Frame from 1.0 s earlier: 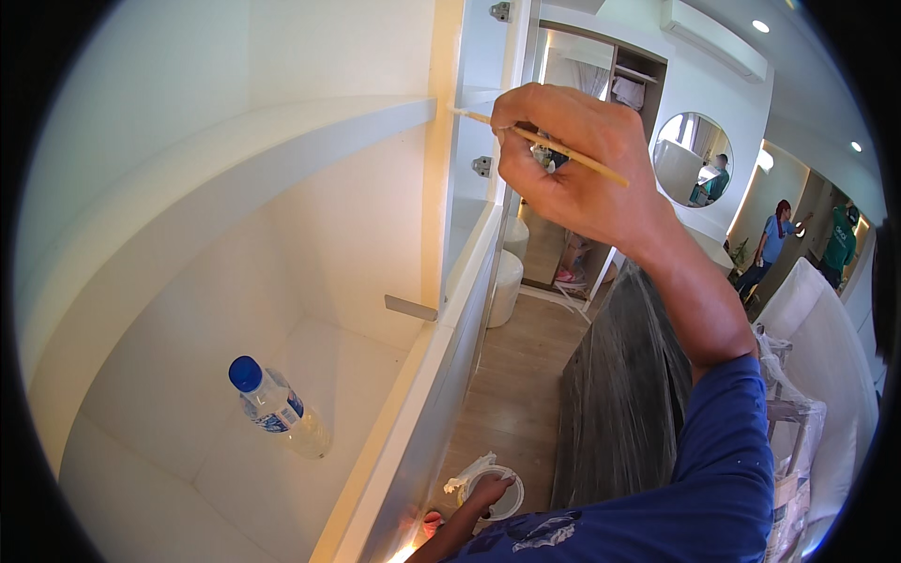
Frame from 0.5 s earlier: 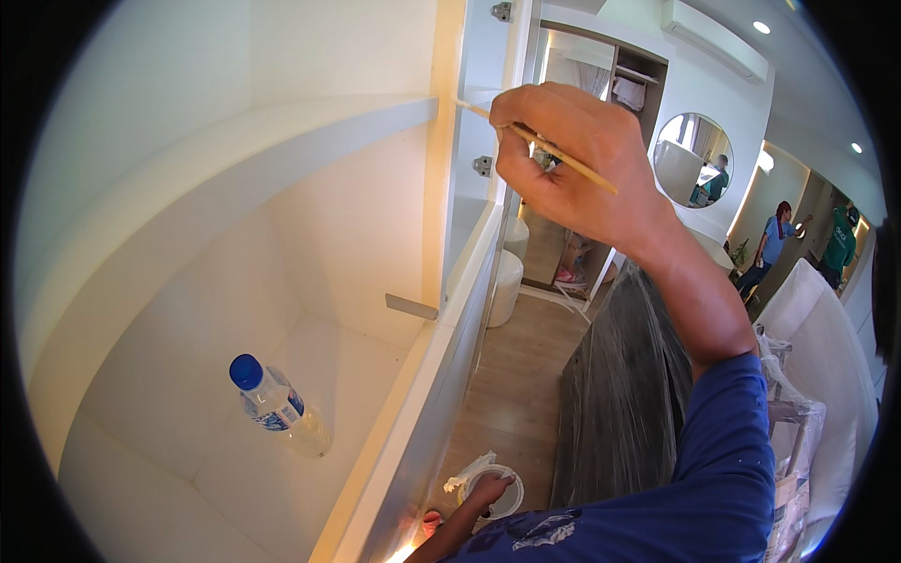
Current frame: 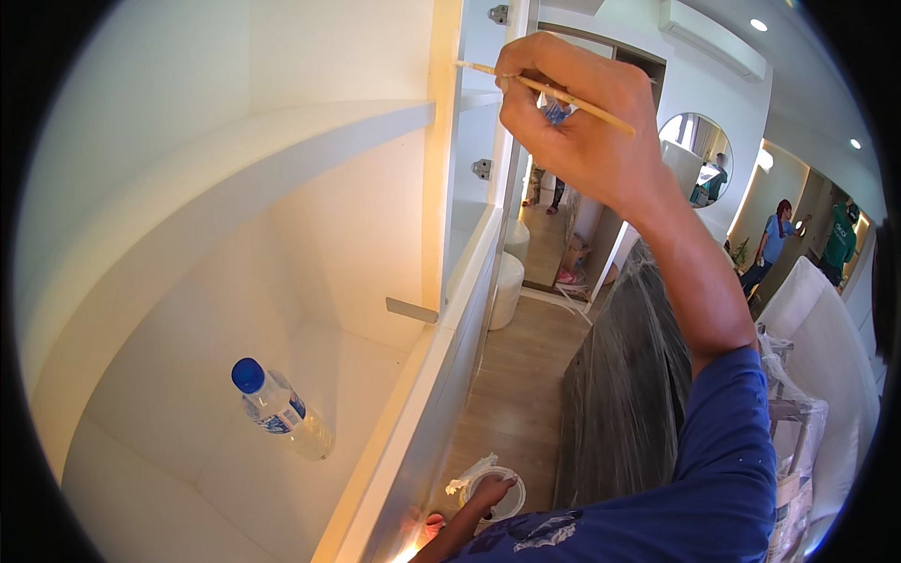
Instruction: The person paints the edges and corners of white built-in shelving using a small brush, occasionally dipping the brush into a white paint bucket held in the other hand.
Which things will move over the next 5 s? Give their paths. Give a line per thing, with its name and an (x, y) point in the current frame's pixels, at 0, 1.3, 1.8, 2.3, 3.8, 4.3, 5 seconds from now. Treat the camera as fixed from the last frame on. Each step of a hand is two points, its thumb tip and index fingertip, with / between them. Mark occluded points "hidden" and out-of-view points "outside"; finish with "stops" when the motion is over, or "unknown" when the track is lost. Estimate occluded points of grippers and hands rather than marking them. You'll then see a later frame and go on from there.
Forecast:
small wooden-handled paintbrush: (548, 90) (544, 59) (542, 115) (550, 111) (548, 106) (551, 110) (548, 93)
right hand: (519, 87)/(515, 74) (512, 53)/(511, 43) (514, 111)/(508, 95) (522, 107)/(518, 92) (520, 100)/(515, 89) (523, 105)/(518, 92) (516, 91)/(511, 78)

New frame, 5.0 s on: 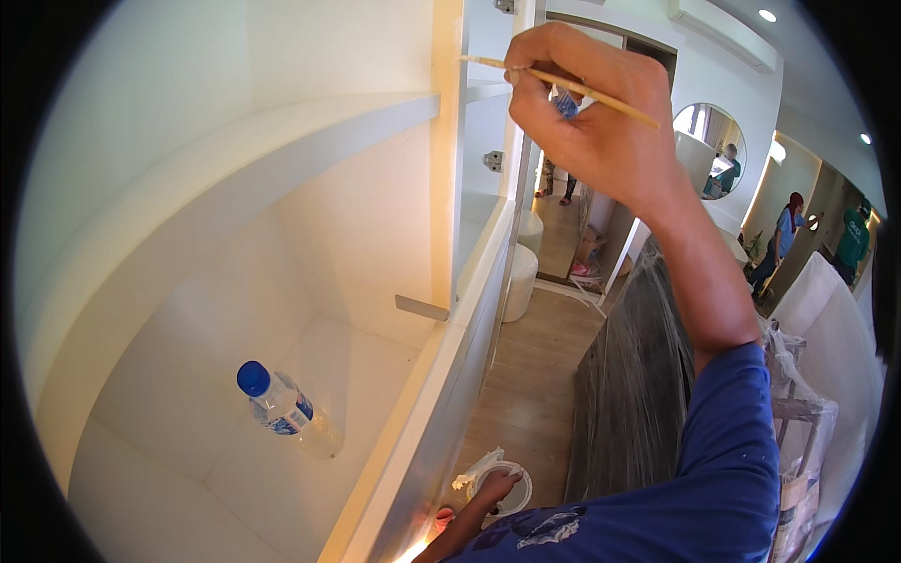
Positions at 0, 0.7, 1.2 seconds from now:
small wooden-handled paintbrush: (562, 83) (605, 137) (617, 258)
right hand: (527, 81)/(522, 67) (577, 132)/(572, 111) (612, 262)/(610, 257)

